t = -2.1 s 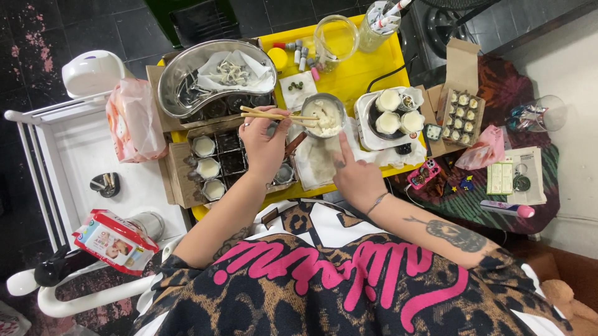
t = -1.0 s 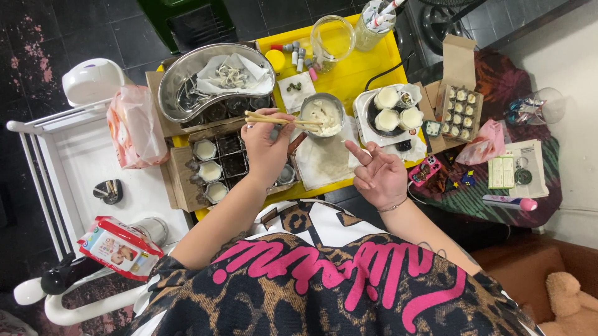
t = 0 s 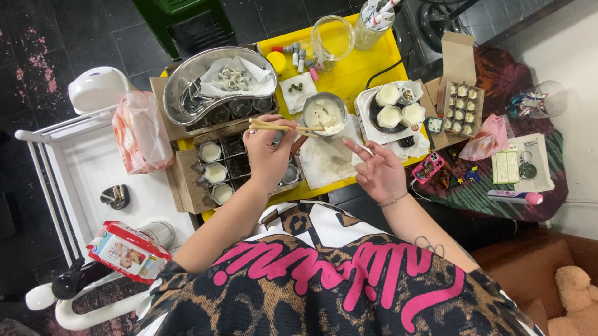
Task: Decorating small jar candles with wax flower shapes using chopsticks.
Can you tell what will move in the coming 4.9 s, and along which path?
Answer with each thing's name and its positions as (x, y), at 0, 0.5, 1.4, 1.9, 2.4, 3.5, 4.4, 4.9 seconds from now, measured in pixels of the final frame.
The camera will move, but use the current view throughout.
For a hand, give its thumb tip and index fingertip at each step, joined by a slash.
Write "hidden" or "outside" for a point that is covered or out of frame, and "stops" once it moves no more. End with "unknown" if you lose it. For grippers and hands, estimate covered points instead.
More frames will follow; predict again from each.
pair of wooden chopsticks: (286, 127) (343, 158) (490, 163) outside outside (551, 150) (491, 157) (494, 152)
left hand: (296, 133)/(294, 128) (341, 162)/(343, 160) (386, 117)/(383, 110) (418, 110)/(396, 92) (408, 111)/(393, 92) (362, 157)/(346, 136) (360, 168)/(363, 157) (368, 168)/(370, 160)
right hand: (378, 148)/(368, 145) (368, 167)/(365, 147) (548, 160)/(496, 166) outside outside outside/(587, 164) (578, 162)/(522, 166) (583, 148)/(529, 156)

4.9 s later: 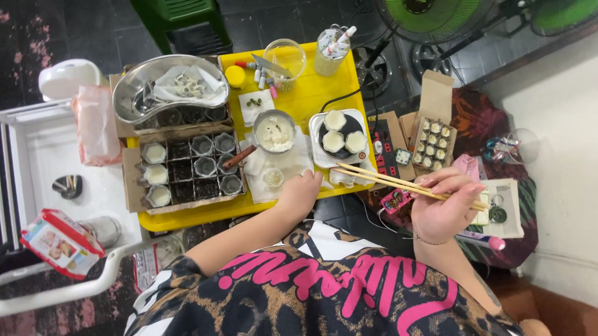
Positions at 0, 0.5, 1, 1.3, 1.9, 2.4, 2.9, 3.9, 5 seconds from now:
pair of wooden chopsticks: (409, 187) (305, 176) (287, 173) (291, 177) (297, 180) (286, 163) (291, 162) (290, 164) (291, 195)
small crumpled white tissue: (322, 179) (258, 198) (265, 191) (263, 189) hidden hidden hidden hidden hidden
left hand: (311, 189)/(313, 181) (260, 206)/(258, 196) (273, 195)/(259, 174) (281, 193)/(253, 170) (279, 192)/(264, 176) (282, 188)/(270, 173) (283, 188)/(272, 172) (281, 188)/(272, 171) (277, 194)/(270, 175)
right hand: (482, 192)/(440, 194) (322, 167)/(314, 177) (284, 165)/(290, 175) (294, 167)/(297, 179) (303, 170)/(303, 180) (275, 153)/(288, 159) (283, 148)/(294, 160) (283, 155)/(296, 163) (287, 200)/(294, 198)

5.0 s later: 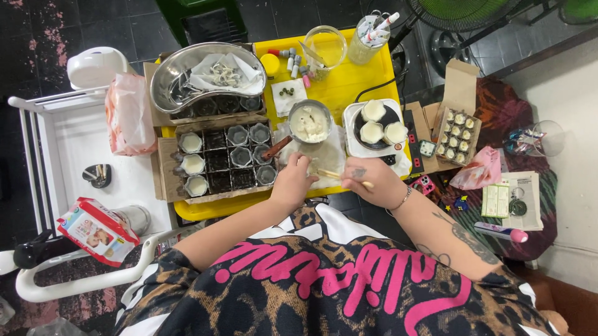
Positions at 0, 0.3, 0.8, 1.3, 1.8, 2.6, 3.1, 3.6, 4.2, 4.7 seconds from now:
pair of wooden chopsticks: (344, 178) (343, 172) (346, 170) (358, 172) (365, 172) (359, 166) (351, 167) (345, 171) (357, 167) (358, 170)
left hand: (316, 179)/(309, 161) (317, 179)/(310, 161) (321, 179)/(312, 160) (328, 182)/(319, 160) (329, 183)/(325, 163) (315, 185)/(314, 164) (315, 181)/(309, 157) (314, 181)/(306, 156) (318, 180)/(314, 156) (318, 181)/(315, 160)
right hand: (340, 183)/(345, 181) (338, 180)/(343, 175) (347, 167)/(351, 169) (362, 171)/(365, 175) (381, 165)/(376, 176) (375, 161)/(366, 170) (366, 162)/(360, 172) (354, 170)/(347, 176) (371, 161)/(365, 171) (373, 164)/(366, 174)

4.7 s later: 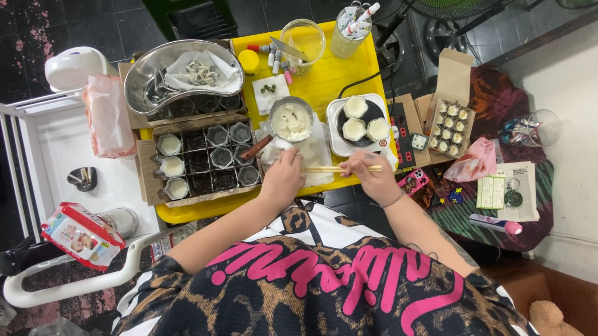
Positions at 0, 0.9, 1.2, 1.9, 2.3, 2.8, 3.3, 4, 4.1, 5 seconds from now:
pair of wooden chopsticks: (340, 169) (337, 161) (341, 161) (343, 157) (337, 162) (334, 161) (331, 159) (333, 157) (333, 159) (334, 162)
left hand: (303, 180)/(300, 158) (303, 178)/(299, 157) (302, 180)/(300, 158) (304, 178)/(299, 155) (304, 178)/(298, 155) (305, 178)/(297, 157) (301, 178)/(289, 143) (292, 185)/(279, 155) (293, 182)/(280, 155) (297, 183)/(277, 156)
right hand: (354, 163)/(349, 172) (348, 150)/(343, 159) (353, 145)/(347, 157) (353, 149)/(345, 156) (348, 152)/(341, 159) (337, 154)/(335, 159) (337, 155)/(334, 161) (339, 152)/(335, 158) (338, 153)/(334, 159) (342, 159)/(336, 164)

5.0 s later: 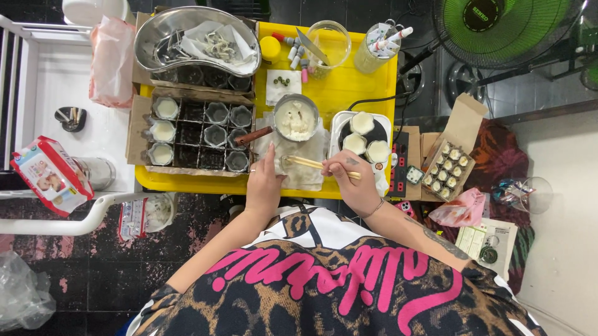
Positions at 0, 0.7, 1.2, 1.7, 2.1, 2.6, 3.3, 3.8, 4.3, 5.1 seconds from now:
pair of wooden chopsticks: (323, 166) (321, 169) (322, 169) (329, 171) (346, 170) (340, 154) (345, 159) (345, 163) (348, 167) (352, 165)
small glass jar with wick tabs: (285, 161) (285, 161) (286, 163) (286, 165) (280, 164) (289, 129) hidden hidden hidden hidden
left hand: (283, 177)/(271, 144) (289, 176)/(274, 139) (294, 172)/(280, 150) (296, 177)/(280, 147) (289, 176)/(278, 150) (282, 149)/(290, 113) (300, 123)/(317, 106) (311, 119)/(334, 105) (322, 126)/(340, 114) (326, 122)/(346, 109)
right hand: (332, 165)/(325, 169) (329, 165)/(322, 169) (332, 164)/(324, 169) (342, 166)/(333, 172) (372, 165)/(354, 171) (369, 158)/(350, 161) (365, 164)/(347, 162) (366, 166)/(348, 167) (372, 171)/(354, 171) (374, 170)/(354, 170)

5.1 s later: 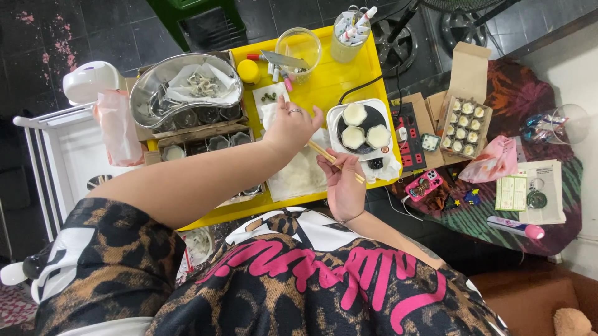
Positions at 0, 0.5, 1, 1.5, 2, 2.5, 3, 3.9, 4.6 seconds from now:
pair of wooden chopsticks: (333, 160) (322, 152) (308, 157) (313, 152) (314, 154) (314, 155) (317, 147) (314, 158) (314, 156)
small glass jar with wick tabs: hidden hidden hidden hidden hidden hidden (246, 143) (222, 186) hidden
small crumpled white tissue: hidden hidden hidden hidden hidden hidden (237, 149) (216, 195) (207, 193)
left hand: (300, 125)/(313, 107) (274, 126)/(287, 102) (268, 134)/(281, 106) (264, 135)/(278, 106) (267, 134)/(281, 107) (267, 134)/(282, 106) (256, 157)/(228, 121) (226, 199)/(212, 174) (216, 198)/(201, 163)
right hand: (355, 157)/(337, 163) (341, 153)/(326, 159) (313, 162)/(310, 163) (317, 163)/(316, 162) (320, 161)/(317, 160) (319, 157)/(316, 157) (322, 151)/(319, 150) (327, 155)/(320, 160) (328, 155)/(321, 159)

